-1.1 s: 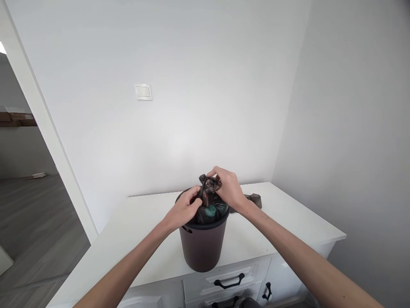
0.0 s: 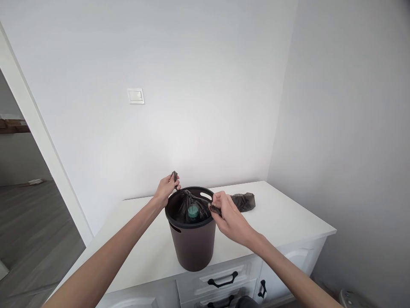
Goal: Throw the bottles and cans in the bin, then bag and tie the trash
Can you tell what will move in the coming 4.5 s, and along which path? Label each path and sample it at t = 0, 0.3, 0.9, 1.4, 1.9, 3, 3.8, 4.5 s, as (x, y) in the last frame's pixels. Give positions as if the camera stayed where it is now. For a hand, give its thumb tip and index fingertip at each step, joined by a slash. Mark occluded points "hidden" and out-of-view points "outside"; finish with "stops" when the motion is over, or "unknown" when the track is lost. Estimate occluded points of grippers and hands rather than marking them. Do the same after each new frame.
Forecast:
mauve plastic waste bin: (193, 237) (193, 237) (193, 237) (194, 226) (196, 223) (190, 212) (180, 209) (180, 209)
filled black trash bag: (192, 208) (186, 212) (195, 198) (195, 195) (196, 195) (279, 201) (272, 218) (265, 216)
left hand: (182, 172)/(180, 179) (181, 168)/(182, 177) (174, 206)/(167, 192) (187, 218)/(186, 210) (190, 215)/(189, 211) (191, 207)/(186, 206) (162, 230)/(158, 229) (167, 233)/(164, 233)
right hand: (214, 212)/(214, 208) (207, 203)/(208, 197) (190, 187)/(195, 191) (193, 182)/(195, 187) (193, 179)/(194, 183) (278, 183)/(281, 185) (241, 237)/(239, 230) (267, 235)/(280, 222)

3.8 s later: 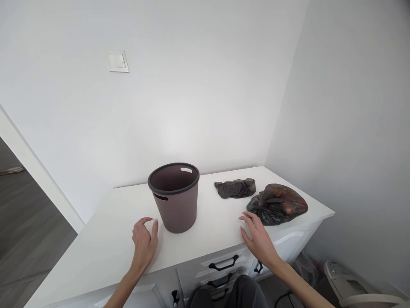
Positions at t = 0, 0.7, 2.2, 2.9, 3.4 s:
filled black trash bag: (278, 204) (268, 202) (272, 205) stops
empty black bin liner: (235, 188) (235, 188) (222, 212) outside outside
left hand: (157, 222)/(152, 220) (163, 224)/(159, 224) (161, 238)/(161, 239) (207, 281)/(214, 277) (199, 262)/(184, 234)
right hand: (244, 225)/(241, 217) (270, 222)/(284, 208) (220, 231)/(216, 220) (255, 282)/(245, 242) (256, 258)/(240, 246)

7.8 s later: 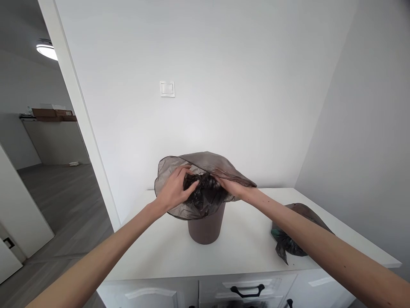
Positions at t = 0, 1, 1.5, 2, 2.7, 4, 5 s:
mauve plastic waste bin: (206, 222) (206, 222) (206, 222) (206, 222) (206, 222) (207, 215) (252, 195)
empty black bin liner: (204, 182) (206, 183) (205, 196) (205, 200) (206, 202) (205, 206) (251, 189)
left hand: (198, 182)/(194, 175) (199, 192)/(194, 165) (194, 215)/(194, 197) (192, 240)/(187, 214) (184, 241)/(182, 228) (184, 241)/(184, 230) (183, 242)/(184, 232)
right hand: (213, 177)/(212, 179) (217, 172)/(227, 153) (224, 197)/(217, 192) (227, 231)/(223, 215) (230, 234)/(227, 235) (204, 218)/(206, 200) (252, 186)/(262, 183)

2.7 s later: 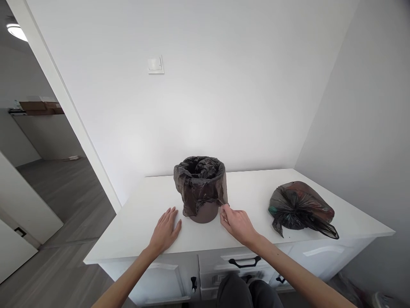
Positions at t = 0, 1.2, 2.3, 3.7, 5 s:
mauve plastic waste bin: (202, 196) (201, 196) (248, 176) (257, 170) (257, 170)
empty black bin liner: (201, 184) (199, 188) (247, 170) (257, 165) (257, 165)
right hand: (224, 213)/(222, 214) (197, 198)/(199, 181) (248, 167)/(258, 163) (226, 223)/(226, 210) (306, 210)/(297, 203)

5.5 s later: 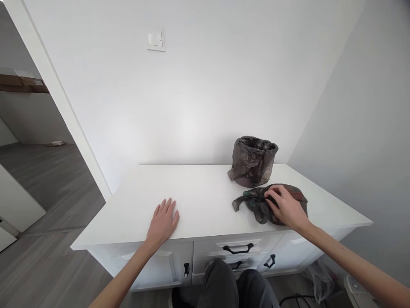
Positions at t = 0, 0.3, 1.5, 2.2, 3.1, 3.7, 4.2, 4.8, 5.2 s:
filled black trash bag: (275, 204) (236, 203) (216, 201) (212, 211) (208, 213) stops
left hand: (177, 212)/(177, 203) (186, 216)/(186, 212) (191, 195)/(188, 201) (195, 210)/(197, 204) (197, 218)/(193, 215) (193, 222)/(190, 220) (196, 222)/(193, 220) (180, 224)/(178, 225) (207, 245)/(216, 227)
right hand: (268, 200)/(266, 197) (230, 198)/(228, 196) (235, 195)/(234, 196) (217, 205)/(214, 196) (225, 199)/(224, 198) (237, 195)/(236, 195) (231, 204)/(235, 194) (239, 195)/(238, 182) (239, 203)/(239, 188)

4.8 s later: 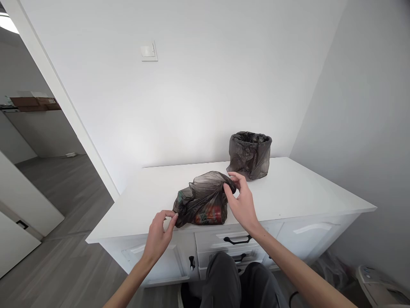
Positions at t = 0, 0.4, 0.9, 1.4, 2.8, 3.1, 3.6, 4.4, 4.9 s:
orange drink can: hidden hidden hidden hidden (180, 189) (151, 184) (145, 194) (149, 188) (149, 188)
left hand: (177, 215)/(176, 217) (200, 231)/(209, 216) (188, 231)/(191, 223) (174, 216)/(180, 211) (183, 199)/(175, 184) (153, 186)/(147, 184) (151, 192)/(137, 184) (160, 188)/(155, 176) (185, 202)/(184, 203)
right hand: (227, 185)/(227, 174) (226, 191)/(227, 178) (226, 197)/(225, 186) (215, 210)/(210, 202) (234, 197)/(233, 194) stops

